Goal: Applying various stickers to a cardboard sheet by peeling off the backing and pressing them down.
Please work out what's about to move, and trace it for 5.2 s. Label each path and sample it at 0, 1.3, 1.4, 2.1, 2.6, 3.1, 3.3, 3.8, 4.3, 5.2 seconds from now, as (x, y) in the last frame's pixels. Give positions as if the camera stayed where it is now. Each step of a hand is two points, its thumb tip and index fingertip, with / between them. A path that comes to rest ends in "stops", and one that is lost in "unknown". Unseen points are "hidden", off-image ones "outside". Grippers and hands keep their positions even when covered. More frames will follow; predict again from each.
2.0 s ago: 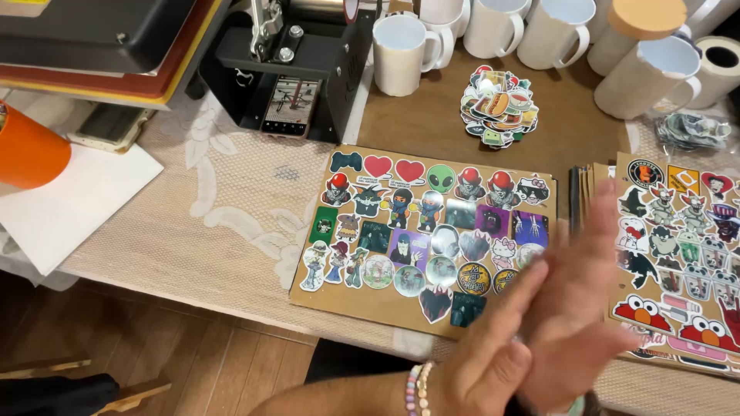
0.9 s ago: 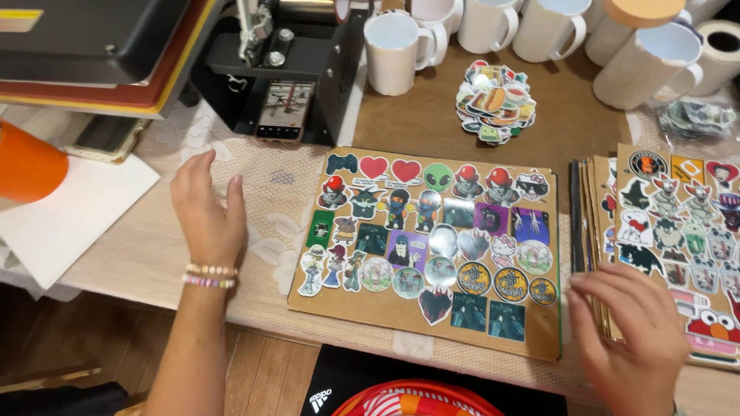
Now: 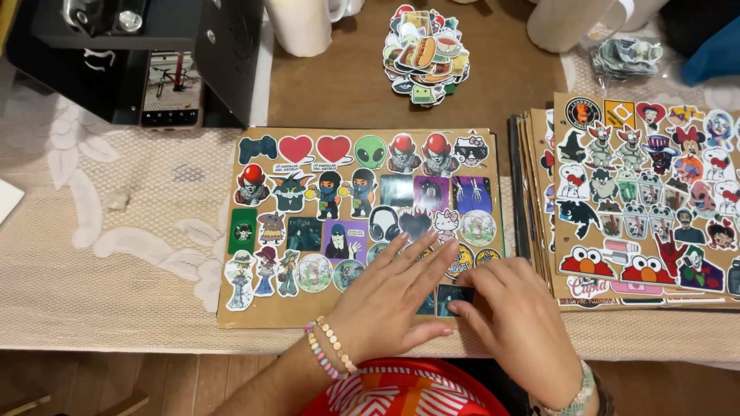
dark teal square sticker: (454, 300) (470, 341) (487, 325) (430, 71) stops
dark teal square sticker: (427, 304) (427, 304) (427, 304) (427, 304) (412, 299) (403, 321) (423, 372) (440, 350) (438, 322) (405, 44)
left hand: (454, 331)/(457, 248) (451, 334)/(464, 328) (421, 315)/(441, 292) (426, 316)/(422, 270) (419, 317)/(420, 290) (427, 350)/(412, 232) (417, 354)/(424, 242) (432, 343)/(445, 337) (369, 281)/(387, 280) (386, 334)/(368, 238)
right hand: (451, 306)/(464, 290) (491, 363)/(479, 353) (527, 357)/(506, 340) (431, 47)/(460, 35) (421, 305)/(424, 286) (415, 322)/(424, 318) (450, 389)/(438, 377) (457, 360)/(451, 363) (484, 354)/(455, 339) (382, 299)/(392, 277)

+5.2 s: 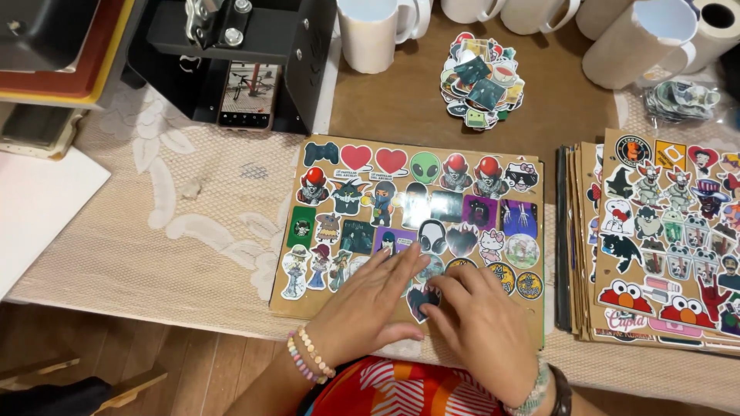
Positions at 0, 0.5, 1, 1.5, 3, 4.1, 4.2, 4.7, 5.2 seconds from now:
black flaming heart sticker: (421, 300) (419, 305) (426, 313) (428, 346) (469, 74) stops
small round yellow-black sticker: (528, 285) (528, 285) (528, 285) (528, 285) (528, 285) (525, 289) (536, 299) (544, 335) (528, 344)
left hand: (423, 340)/(418, 248) (421, 339)/(412, 246) (407, 324)/(413, 278) (410, 346)/(420, 338) (359, 315)/(329, 262) (512, 334)/(526, 246) (514, 338)/(526, 244) (530, 332)/(536, 327) (513, 334)/(513, 330)
right hand: (424, 307)/(434, 287) (423, 297)/(441, 304) (442, 334)/(433, 321) (447, 382)/(442, 369) (491, 105)/(513, 69) (538, 291)/(539, 296) (547, 305)/(549, 302) (558, 369)/(542, 347) (538, 374)/(527, 354)

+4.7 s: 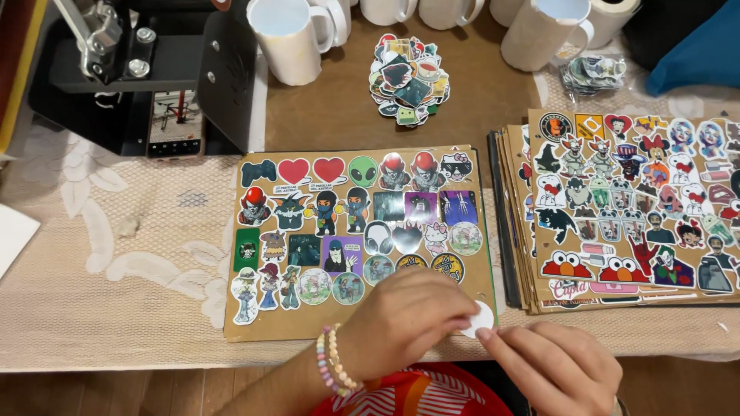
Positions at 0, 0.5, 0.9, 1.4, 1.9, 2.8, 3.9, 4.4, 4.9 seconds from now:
small round yellow-black sticker: (478, 319) (464, 330) (473, 322) (419, 88) (415, 86) (415, 86) hidden hidden hidden
round yellow-black sticker: (446, 269) (446, 269) (446, 269) (446, 269) (446, 267) (453, 324) (412, 89) stops
round yellow-black sticker: (412, 266) (412, 266) (412, 266) (412, 266) (412, 266) (412, 266) (412, 266) (412, 269) (428, 328)
left hand: (468, 318)/(473, 312) (456, 321)/(458, 317) (390, 282)/(417, 271) (359, 310)/(352, 295) (452, 317)/(435, 232) (433, 316)/(436, 303) (387, 301)/(383, 270) (430, 317)/(399, 234) (399, 293)/(385, 226)
right hand: (501, 348)/(486, 329) (484, 356)/(473, 339) (504, 348)/(490, 333) (434, 84)/(439, 66) (446, 280)/(449, 248) (477, 355)/(465, 344) (427, 87)/(440, 72) (417, 275)/(421, 250) (459, 349)/(446, 345)

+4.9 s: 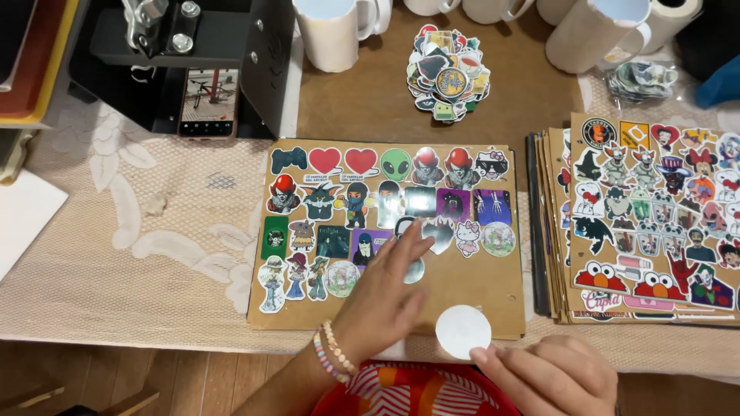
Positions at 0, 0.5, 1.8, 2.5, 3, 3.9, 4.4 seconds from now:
round yellow-black sticker: (462, 332) (463, 329) (461, 305) (434, 81) stops
left hand: (427, 292)/(419, 223) (456, 347)/(465, 334) (388, 300)/(371, 294) (218, 203)/(172, 156) (230, 171)/(170, 120) (209, 126)/(176, 86) (246, 133)/(192, 84)
right hand: (494, 355)/(482, 350) (482, 357)/(467, 350) (489, 329)/(480, 317) (434, 69)/(451, 51) (483, 143)/(485, 128) (458, 174)/(455, 157) (458, 180)/(456, 163)

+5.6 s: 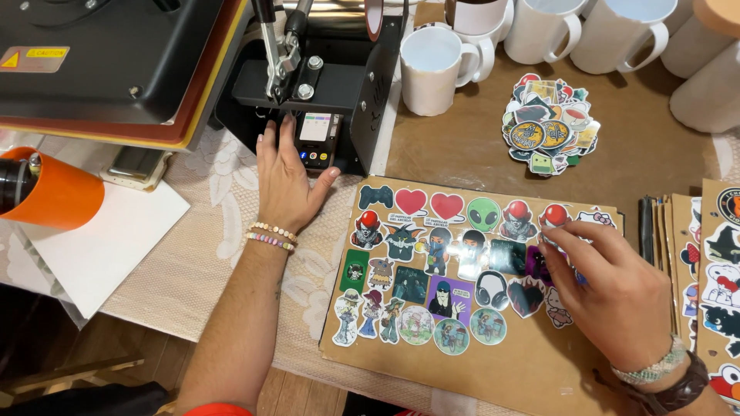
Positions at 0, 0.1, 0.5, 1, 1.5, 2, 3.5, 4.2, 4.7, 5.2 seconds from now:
round gray-green sticker: (451, 336) (451, 336) (451, 336) (451, 336) (451, 336) (451, 336) (491, 361) (544, 159) stops
left hand: (336, 170)/(287, 121) (334, 168)/(286, 118) (332, 168)/(277, 115) (270, 176)/(237, 169) (301, 260)/(273, 240) (473, 357)/(471, 297) (437, 353)/(446, 332) (452, 353)/(441, 293) (454, 358)/(433, 282) (441, 356)/(446, 308)
right hand: (547, 245)/(550, 230) (547, 245)/(550, 230) (548, 244)/(550, 230) (597, 234)/(602, 216) (606, 341)/(604, 314) (546, 371)/(545, 352) (527, 404)/(509, 387) (461, 335)/(466, 331) (449, 329)/(455, 330) (490, 348)/(472, 328)

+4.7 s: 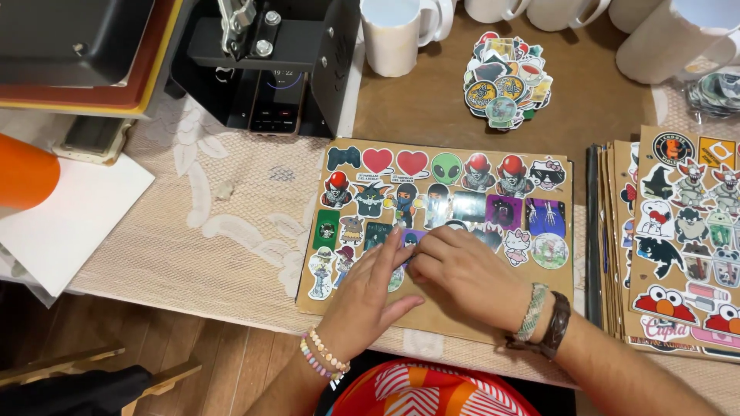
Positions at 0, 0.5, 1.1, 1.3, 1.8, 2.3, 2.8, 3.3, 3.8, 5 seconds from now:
round gray-green sticker: (451, 270) (451, 270) (451, 270) (450, 269) (458, 299) (512, 264) (486, 106) stops
round pale green-pink sticker: (394, 278) (394, 278) (394, 278) (394, 278) (394, 278) (394, 278) (394, 278) (378, 276) (377, 341) (442, 255)
left hand: (423, 301)/(399, 230) (406, 292)/(411, 251) (437, 320)/(404, 237) (460, 328)/(429, 233) (460, 324)/(427, 224) (419, 289)/(424, 264) (387, 307)/(340, 220) (392, 316)/(354, 214) (362, 276)/(345, 217) (361, 281)/(342, 235)
right hand: (417, 275)/(423, 275) (450, 280)/(433, 264) (457, 269)/(452, 254) (450, 281)/(454, 248) (480, 316)/(478, 298) (457, 259)/(524, 292) (459, 166)/(458, 147) (390, 268)/(397, 264) (409, 352)/(418, 362) (493, 267)/(470, 263)

